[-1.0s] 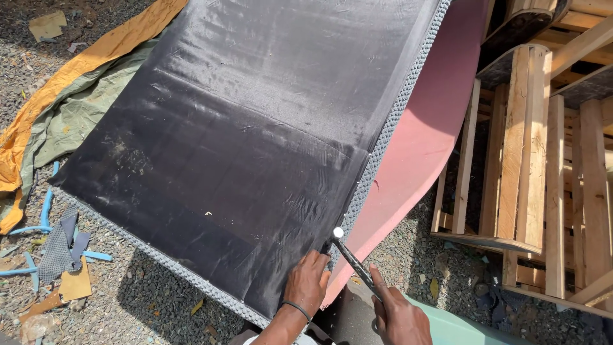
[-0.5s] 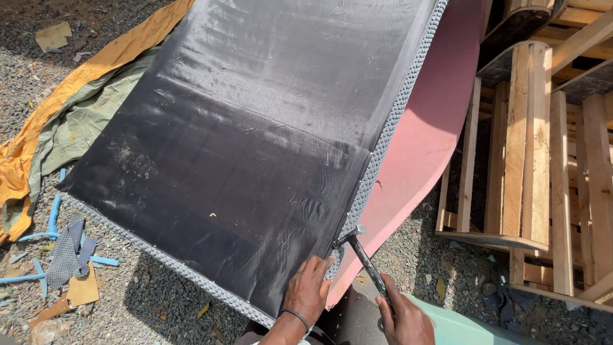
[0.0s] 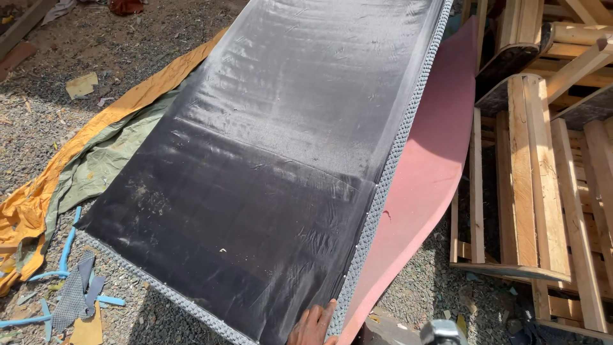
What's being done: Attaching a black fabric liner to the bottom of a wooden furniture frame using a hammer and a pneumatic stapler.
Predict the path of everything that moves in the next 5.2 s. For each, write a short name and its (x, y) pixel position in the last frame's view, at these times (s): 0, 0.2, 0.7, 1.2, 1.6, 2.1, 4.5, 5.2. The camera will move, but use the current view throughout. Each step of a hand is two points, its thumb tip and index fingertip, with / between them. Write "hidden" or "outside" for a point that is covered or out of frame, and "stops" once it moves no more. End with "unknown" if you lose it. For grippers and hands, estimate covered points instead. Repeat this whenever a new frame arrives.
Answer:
metal hammer with bolt head: (388, 306) (389, 309) (392, 317) outside outside (360, 344) hidden outside
left hand: (342, 331)/(332, 298) (323, 317)/(331, 302) outside/(331, 316) outside/(330, 328) outside/(328, 331) outside/(330, 331) outside outside/(323, 343)

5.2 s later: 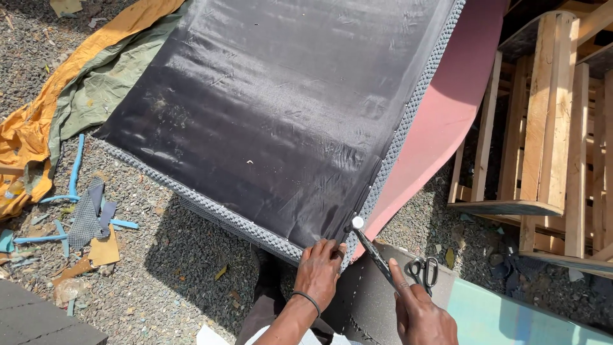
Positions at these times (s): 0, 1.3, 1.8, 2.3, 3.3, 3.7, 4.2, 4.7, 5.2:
metal hammer with bolt head: (378, 262) hidden hidden hidden (372, 277) (377, 283) (391, 304) (387, 282) (324, 221)
left hand: (337, 269)/(344, 244) (338, 272)/(340, 253) (338, 257)/(334, 251) (341, 247)/(340, 238) (384, 281)/(368, 273) (393, 290)/(365, 283) (406, 310)/(379, 302) (388, 282)/(376, 284) (295, 271)/(297, 238)

